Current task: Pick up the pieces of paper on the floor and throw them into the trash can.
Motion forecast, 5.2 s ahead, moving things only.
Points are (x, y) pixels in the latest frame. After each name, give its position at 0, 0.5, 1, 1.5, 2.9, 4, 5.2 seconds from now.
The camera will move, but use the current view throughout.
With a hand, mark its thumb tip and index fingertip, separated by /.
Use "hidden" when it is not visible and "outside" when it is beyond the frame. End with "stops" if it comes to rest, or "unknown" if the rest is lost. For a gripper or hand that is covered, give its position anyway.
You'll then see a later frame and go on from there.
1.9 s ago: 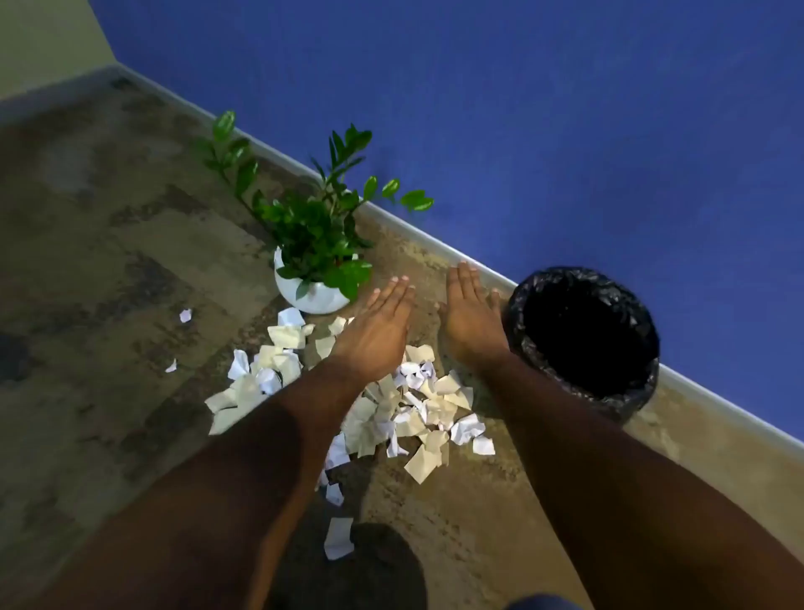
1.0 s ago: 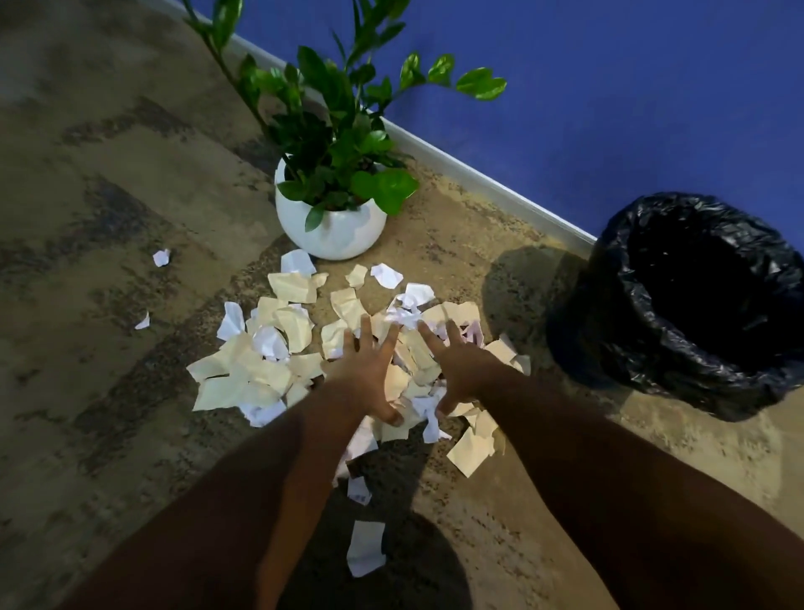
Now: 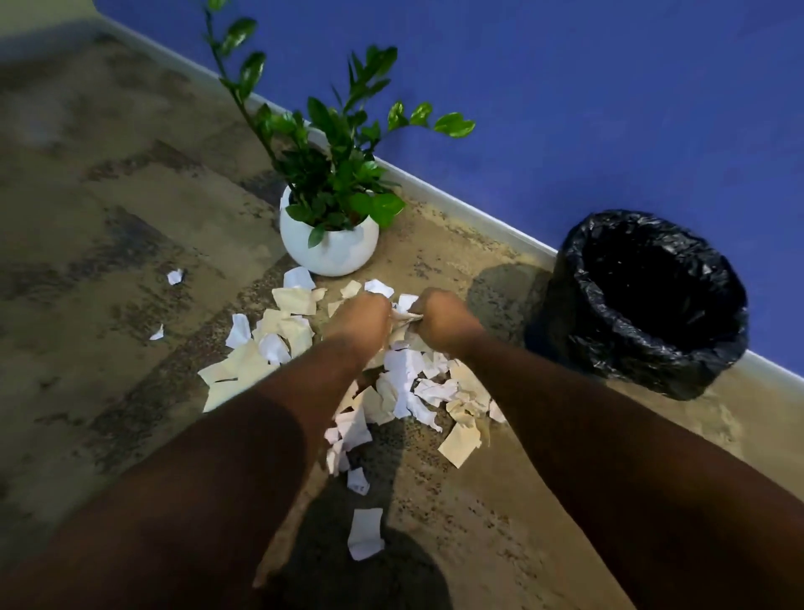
handful of beige paper scraps: (402, 322) (524, 257) (676, 259) (649, 323) hidden hidden hidden
handful of white and beige paper scraps: (450, 409) (450, 409) (450, 409) (450, 409) (477, 402) (462, 369) (679, 260)
left hand: (381, 324)/(384, 318) (490, 258)/(497, 251) (643, 260)/(639, 244) (663, 303)/(660, 244) (469, 446)/(485, 381) (449, 366)/(445, 363) (664, 254)/(671, 263)
right hand: (415, 326)/(412, 327) (547, 268)/(538, 275) (701, 287)/(683, 279) (679, 307)/(703, 272) (487, 420)/(490, 371) (487, 360)/(481, 360) (711, 256)/(703, 245)

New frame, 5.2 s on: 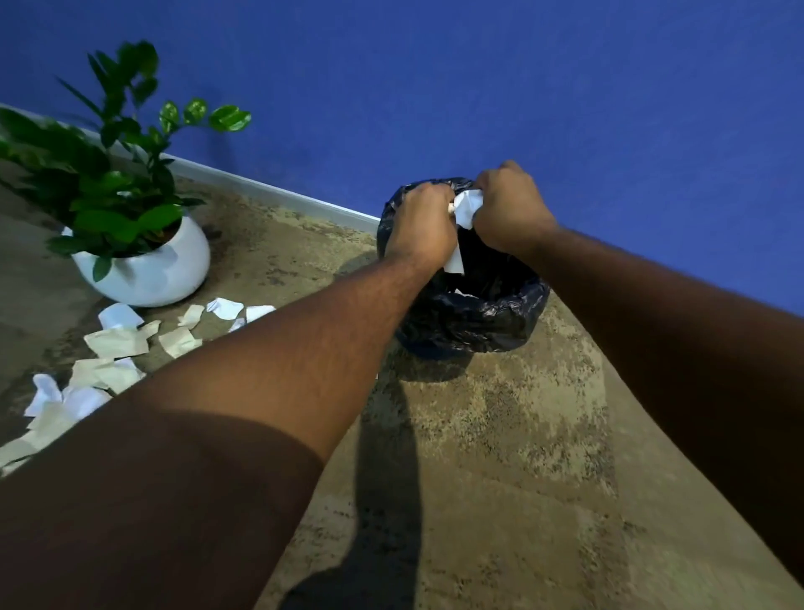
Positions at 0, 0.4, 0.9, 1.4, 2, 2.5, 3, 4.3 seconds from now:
handful of white and beige paper scraps: (462, 216) (465, 285) hidden hidden hidden hidden hidden hidden
handful of white and cream paper scraps: (270, 332) (270, 332) (270, 332) (270, 332) (298, 327) (300, 339) (295, 330) (494, 237)
left hand: (446, 213)/(452, 221) (476, 262)/(480, 220) (349, 266)/(355, 248) (299, 374)/(289, 316) (313, 360)/(313, 309) (303, 355)/(311, 351) (305, 344)/(307, 333) (461, 250)/(477, 247)
right hand: (488, 206)/(483, 197) (501, 239)/(483, 229) (361, 265)/(348, 247) (333, 364)/(345, 334) (311, 363)/(336, 338) (332, 371)/(327, 368) (321, 357)/(318, 346) (496, 250)/(479, 249)

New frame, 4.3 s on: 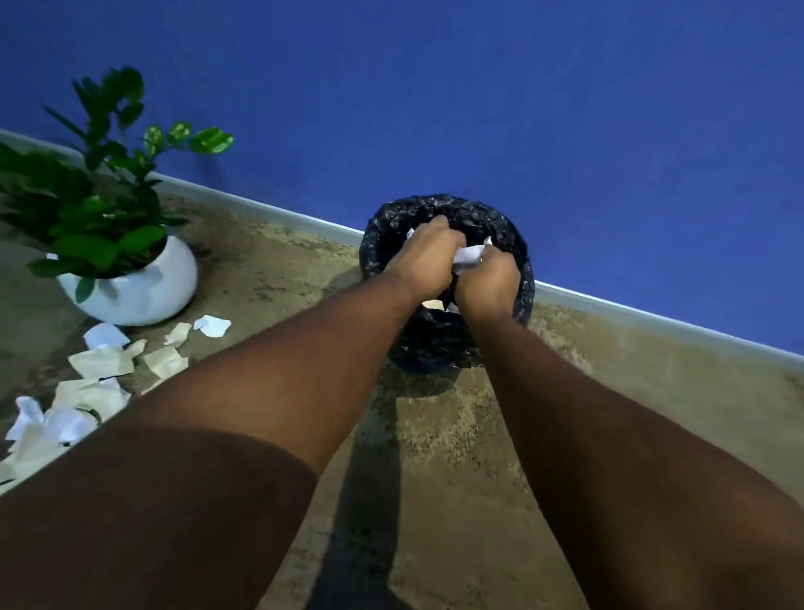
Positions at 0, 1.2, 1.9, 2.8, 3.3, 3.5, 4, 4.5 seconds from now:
handful of white paper scraps: (185, 376) (185, 376) (210, 412) (228, 418) (225, 375) (238, 351) (319, 248) (420, 244)
left hand: (441, 266)/(457, 263) (299, 323)/(300, 282) (236, 461)/(246, 369) (237, 422)/(249, 401) (238, 382)/(227, 376) (247, 363)/(240, 357) (315, 256)/(313, 247) (392, 241)/(404, 230)
right hand: (476, 265)/(460, 264) (310, 284)/(304, 277) (268, 466)/(247, 379) (251, 415)/(251, 415) (258, 372)/(257, 382) (264, 348)/(270, 357) (350, 258)/(338, 266) (439, 253)/(421, 260)

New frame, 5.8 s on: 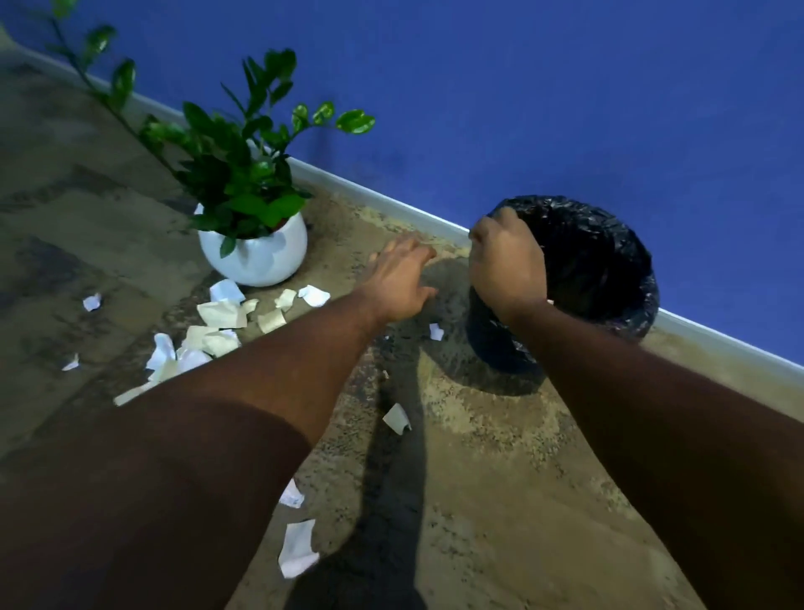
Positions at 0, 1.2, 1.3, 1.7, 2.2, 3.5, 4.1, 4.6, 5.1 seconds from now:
beige paper scrap: (397, 419) (390, 384) (393, 392) (381, 380) (380, 378) (471, 237) hidden hidden hidden
small white paper scrap: (436, 332) hidden hidden (394, 334) (394, 333) (502, 235) hidden hidden hidden
left hand: (435, 286)/(434, 249) (383, 390)/(396, 381) (385, 392)/(395, 380) (364, 380)/(378, 372) (384, 380)/(388, 367) (482, 236)/(477, 250) (575, 252)/(560, 211) (413, 315)/(411, 287) (267, 440)/(212, 366)
right hand: (487, 247)/(484, 246) (433, 343)/(424, 329) (431, 346)/(425, 336) (396, 338)/(387, 331) (402, 343)/(391, 340) (497, 237)/(492, 235) (588, 273)/(573, 265) (431, 309)/(432, 296) (301, 448)/(294, 368)

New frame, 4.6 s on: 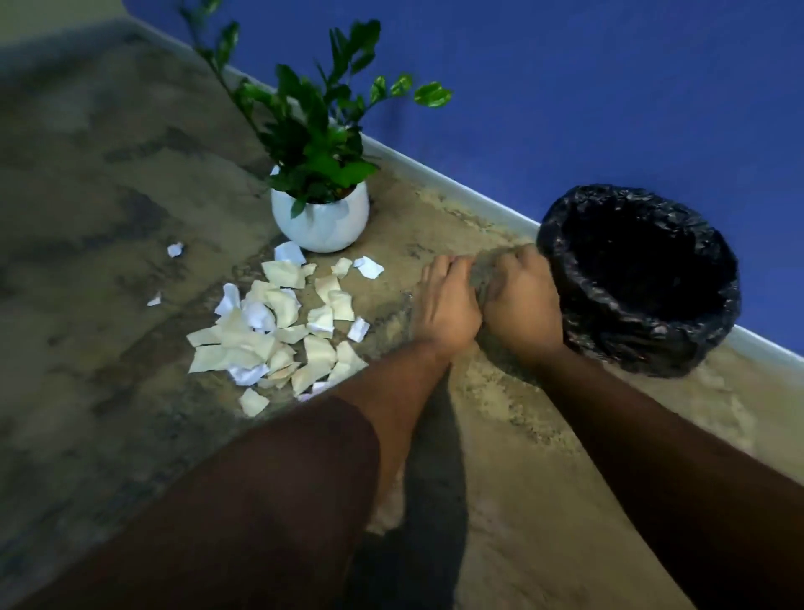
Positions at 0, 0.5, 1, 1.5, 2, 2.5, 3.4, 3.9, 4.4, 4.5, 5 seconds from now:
large handful of beige and white paper scraps: (283, 365) (283, 365) (293, 363) (316, 361) (384, 298) (554, 202) (614, 285) stops
left hand: (468, 290)/(469, 263) (314, 391)/(274, 317) (298, 393)/(273, 332) (305, 371)/(311, 349) (384, 310)/(383, 290) (536, 226)/(558, 205) (649, 296)/(654, 212) (495, 252)/(500, 218) (349, 310)/(308, 265) (328, 316)/(273, 268) (309, 325)/(247, 276)
right hand: (487, 286)/(489, 274) (344, 404)/(345, 330) (313, 390)/(304, 326) (329, 371)/(324, 367) (387, 304)/(389, 298) (550, 225)/(564, 220) (669, 275)/(659, 255) (522, 223)/(516, 222) (357, 318)/(366, 270) (349, 332)/(353, 273) (350, 334)/(315, 268)

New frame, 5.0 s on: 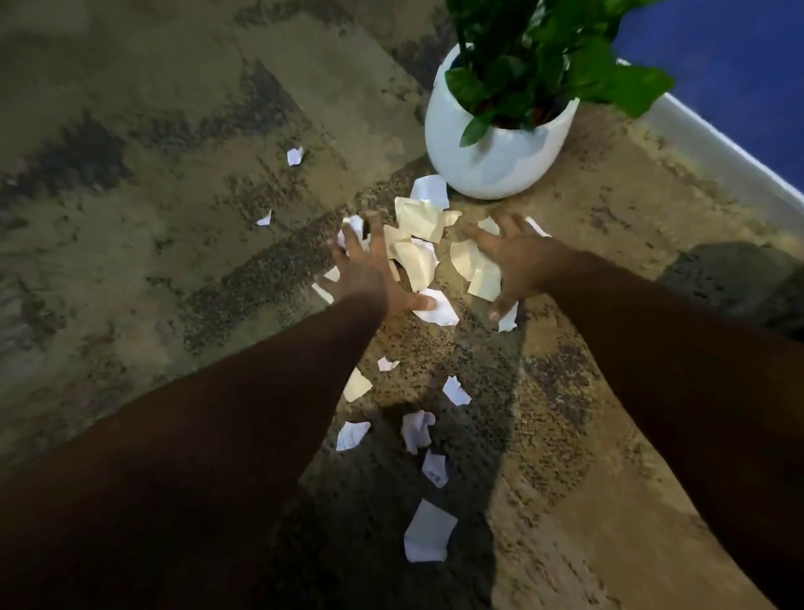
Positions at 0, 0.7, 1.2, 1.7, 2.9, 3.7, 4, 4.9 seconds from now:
handful of cream and white paper scraps: (425, 268) (456, 297) (498, 298) (711, 271) outside outside outside hidden
few small white paper scraps: (435, 413) (435, 413) (435, 413) (435, 413) (435, 413) (435, 413) (435, 413) (417, 416)
left hand: (439, 302)/(374, 215) (441, 304)/(447, 286) (491, 317)/(485, 297) (706, 311)/(729, 319) outside (772, 255)/(743, 223) (501, 275)/(490, 244) (393, 435)/(400, 365)
right hand: (490, 327)/(461, 222) (469, 311)/(464, 288) (506, 313)/(506, 300) (736, 305)/(720, 294) outside outside/(802, 251) (552, 323)/(555, 282) (398, 443)/(412, 396)

